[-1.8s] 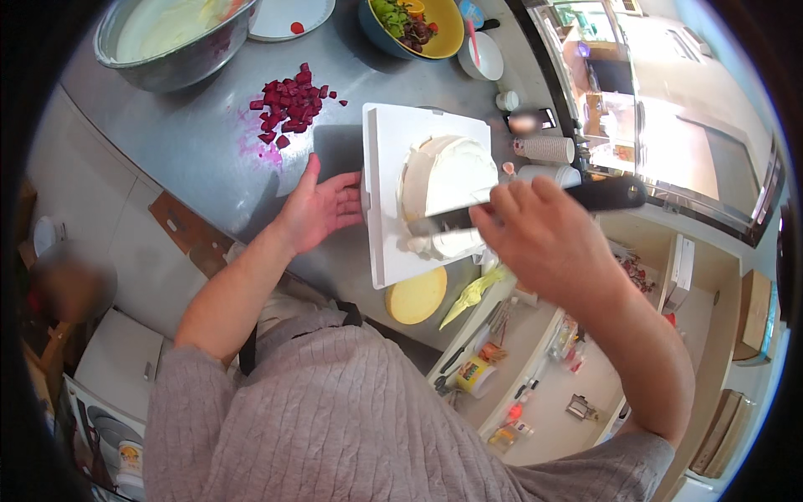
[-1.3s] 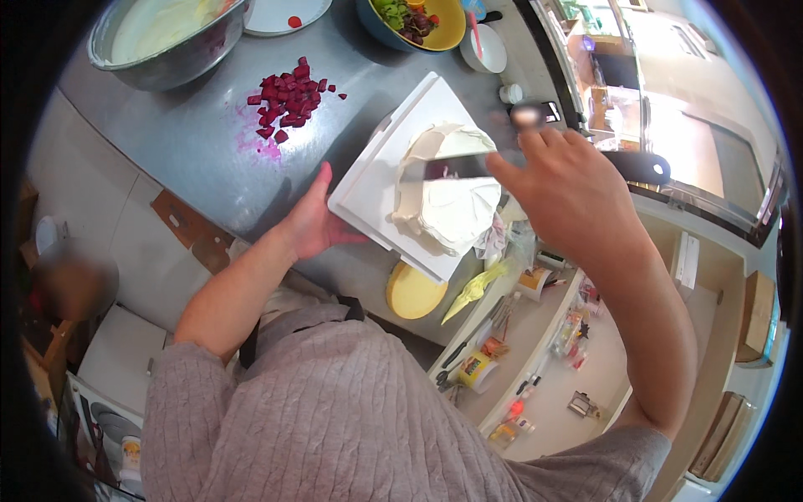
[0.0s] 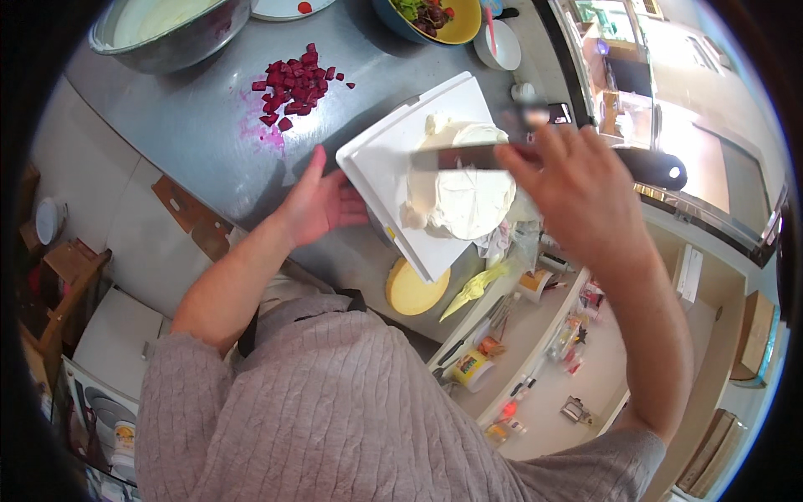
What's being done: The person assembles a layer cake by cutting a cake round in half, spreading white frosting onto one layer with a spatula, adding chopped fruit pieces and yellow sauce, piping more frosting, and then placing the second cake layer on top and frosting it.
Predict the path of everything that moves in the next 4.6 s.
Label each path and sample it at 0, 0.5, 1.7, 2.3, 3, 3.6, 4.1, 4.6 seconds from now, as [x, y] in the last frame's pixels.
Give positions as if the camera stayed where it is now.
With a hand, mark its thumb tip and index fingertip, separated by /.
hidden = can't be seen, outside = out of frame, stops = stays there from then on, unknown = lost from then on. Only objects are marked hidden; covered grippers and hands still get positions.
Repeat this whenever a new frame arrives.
white frosted cake on square board: [447, 177] [448, 174] [441, 181] [443, 179] [445, 179] [432, 175] [425, 167] [437, 145]
metal spatula with black handle: [546, 161] [542, 203] [538, 198] [537, 196] [543, 206] [520, 281] [476, 219] [477, 197]
left hand: [317, 142]/[372, 172] [326, 154]/[375, 189] [337, 167]/[380, 194] [330, 131]/[379, 147] [335, 125]/[376, 143] [306, 121]/[354, 148] [354, 72]/[352, 98] [370, 43]/[368, 78]
right hand: [540, 179]/[533, 162] [530, 213]/[523, 196] [531, 211]/[525, 200] [538, 209]/[530, 193] [535, 221]/[532, 208] [497, 280]/[497, 267] [461, 213]/[445, 221] [471, 199]/[463, 196]

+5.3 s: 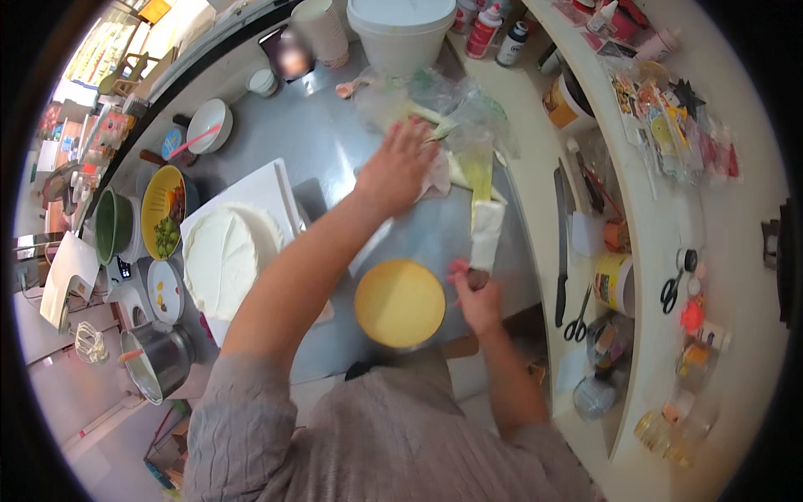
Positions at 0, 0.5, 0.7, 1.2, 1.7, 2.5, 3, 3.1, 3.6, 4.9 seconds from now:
metal spatula with black handle: [481, 264] [526, 230] [535, 239] [498, 271] [462, 318] [457, 292] [476, 271] [472, 272] [506, 327] [442, 263]
left hand: [414, 183]/[426, 145] [420, 158]/[408, 143] [447, 269]/[439, 229] unknown
right hand: [458, 274]/[456, 268] [499, 247]/[501, 228] [504, 250]/[505, 232] [463, 272]/[462, 258] [471, 338]/[475, 321] [483, 315]/[479, 296] [492, 284]/[484, 266] [489, 290]/[483, 276] [516, 333]/[507, 338] [465, 282]/[462, 262]

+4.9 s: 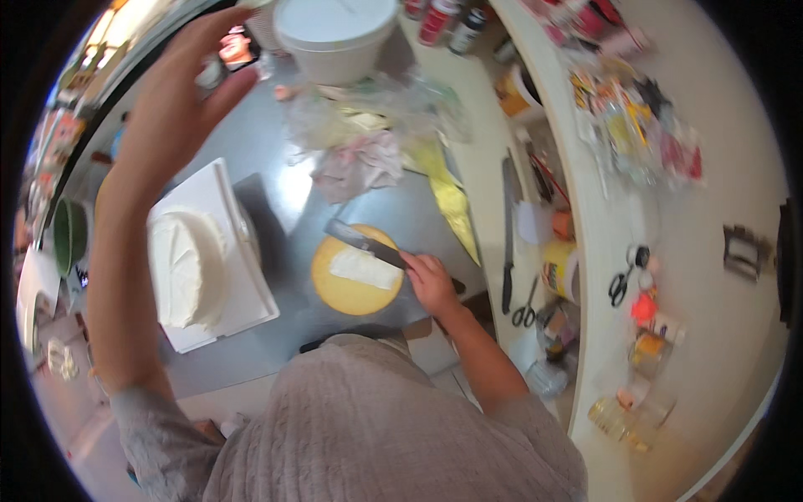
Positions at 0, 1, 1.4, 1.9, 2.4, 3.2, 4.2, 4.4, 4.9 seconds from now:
white frosted cake on square board: [196, 264] [196, 264] [187, 269] [168, 289] stops
chopped red dragon fruit pieces: [166, 318] [166, 318] [166, 318] [166, 318] [165, 304] [168, 313] [155, 263] [170, 251] [168, 277]
white plastic scraper: [533, 222] [536, 221] [476, 282] [256, 313] [164, 294] [168, 321] [148, 286] [156, 271] [142, 278]
left hand: [269, 64]/[269, 12] [227, 348]/[240, 341] [176, 323]/[196, 304] [217, 337]/[174, 328] [192, 303]/[160, 281] [176, 317]/[156, 302] [159, 278]/[130, 247] [169, 259]/[145, 234] [144, 275]/[124, 258]
right hand: [412, 272]/[409, 253] [537, 233]/[544, 224] [494, 290]/[494, 273] [277, 307]/[272, 288] [186, 280]/[175, 265] [179, 315]/[176, 304] [176, 285]/[163, 252] [182, 269]/[171, 236] [174, 277]/[154, 241]

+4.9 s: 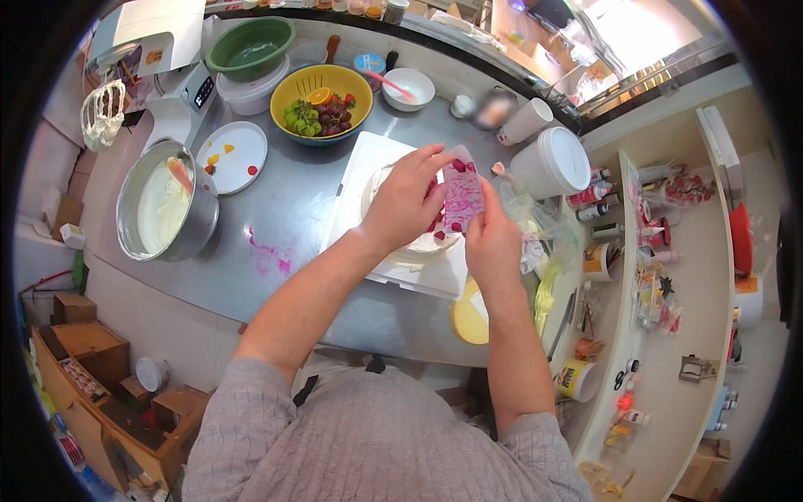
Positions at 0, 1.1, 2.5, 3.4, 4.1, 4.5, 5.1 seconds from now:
chopped red dragon fruit pieces: [438, 207] [426, 199] [419, 202] stops
white plastic scraper: [462, 191] [490, 180] [297, 252] [201, 288] [451, 181] [463, 176] [481, 207]
left hand: [444, 187]/[449, 160] [417, 221]/[415, 206] [227, 327]/[226, 319] [169, 370]/[175, 354] [266, 257]/[283, 247] [253, 240]/[270, 232] [421, 317]/[438, 298]
right hand: [477, 216]/[481, 182] [509, 214]/[519, 188] [323, 242]/[313, 231] [226, 302]/[216, 282] [479, 206]/[482, 180] [486, 208]/[491, 184] [490, 236]/[492, 219]

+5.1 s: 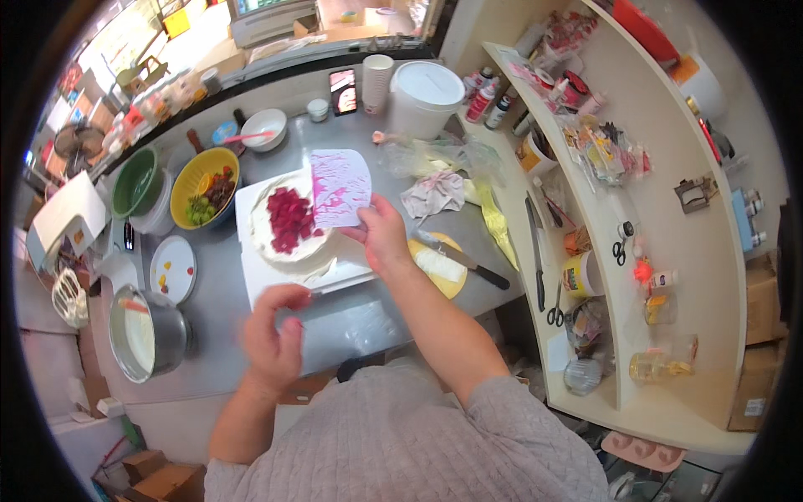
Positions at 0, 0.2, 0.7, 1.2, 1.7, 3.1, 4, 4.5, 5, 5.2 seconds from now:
white plastic scraper: [340, 188] [444, 177] [529, 224] [478, 155] [267, 351] [308, 348] [309, 338] [313, 336] [354, 340] [379, 355]
pink-stained white cloth: [434, 195] [434, 195] [434, 191] [432, 207] [236, 461] [290, 346] [278, 342] [280, 340] [253, 318] [236, 266]
left hand: [297, 317]/[304, 293] [422, 269]/[421, 261] [446, 207]/[442, 202] [382, 187]/[395, 154] [225, 470]/[218, 426] [295, 355]/[289, 333] [305, 372]/[298, 352] [308, 353]/[288, 335] [262, 306]/[235, 295] [244, 257]/[224, 245]
right hand: [364, 206]/[360, 191] [454, 209]/[449, 192] [536, 245]/[530, 230] [498, 203]/[482, 191] [288, 355]/[272, 347] [306, 348]/[312, 352] [311, 341]/[311, 346] [306, 334]/[321, 345] [369, 333]/[377, 354] [395, 348]/[397, 365]

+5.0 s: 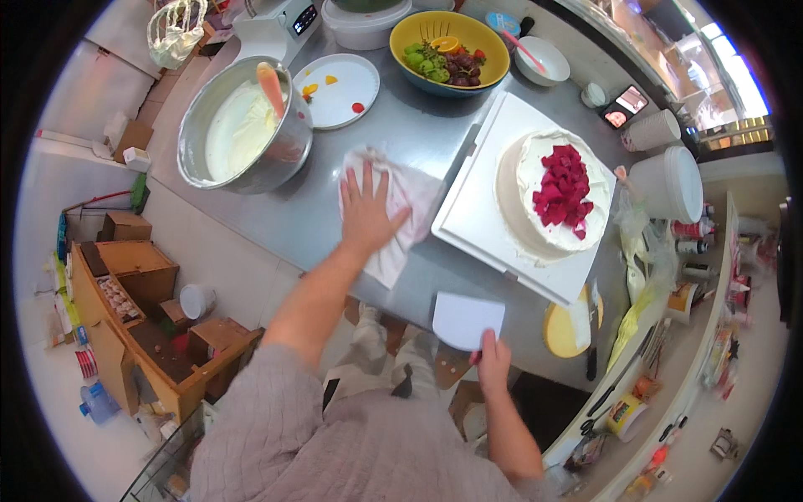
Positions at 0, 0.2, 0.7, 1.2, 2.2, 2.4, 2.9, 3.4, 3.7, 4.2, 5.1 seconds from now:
white plastic scraper: [468, 321] [475, 351] [483, 352] [488, 371] [498, 388] [516, 414] [525, 408] [487, 375] [492, 366] [412, 283] [635, 425]
pink-stained white cloth: [389, 213] [410, 146] [343, 214] [457, 143] [412, 254] [516, 352] [465, 308] [359, 263] [352, 288] [391, 246] [422, 296]
left hand: [408, 210]/[388, 173] [428, 147]/[417, 116] [356, 217]/[353, 185] [475, 148]/[480, 121] [425, 266]/[431, 241] [494, 385]/[504, 378] [426, 274]/[441, 283] [320, 252]/[334, 233] [318, 256]/[348, 224] [382, 290]/[390, 272] [439, 293]/[419, 288]
right hand: [490, 330]/[476, 351] [497, 361]/[480, 373] [505, 366]/[488, 374] [507, 382]/[491, 388] [517, 405]/[501, 408] [530, 434]/[513, 432] [539, 429]/[524, 417] [514, 390]/[491, 390] [520, 384]/[496, 382] [398, 296]/[386, 303] [611, 438]/[633, 432]

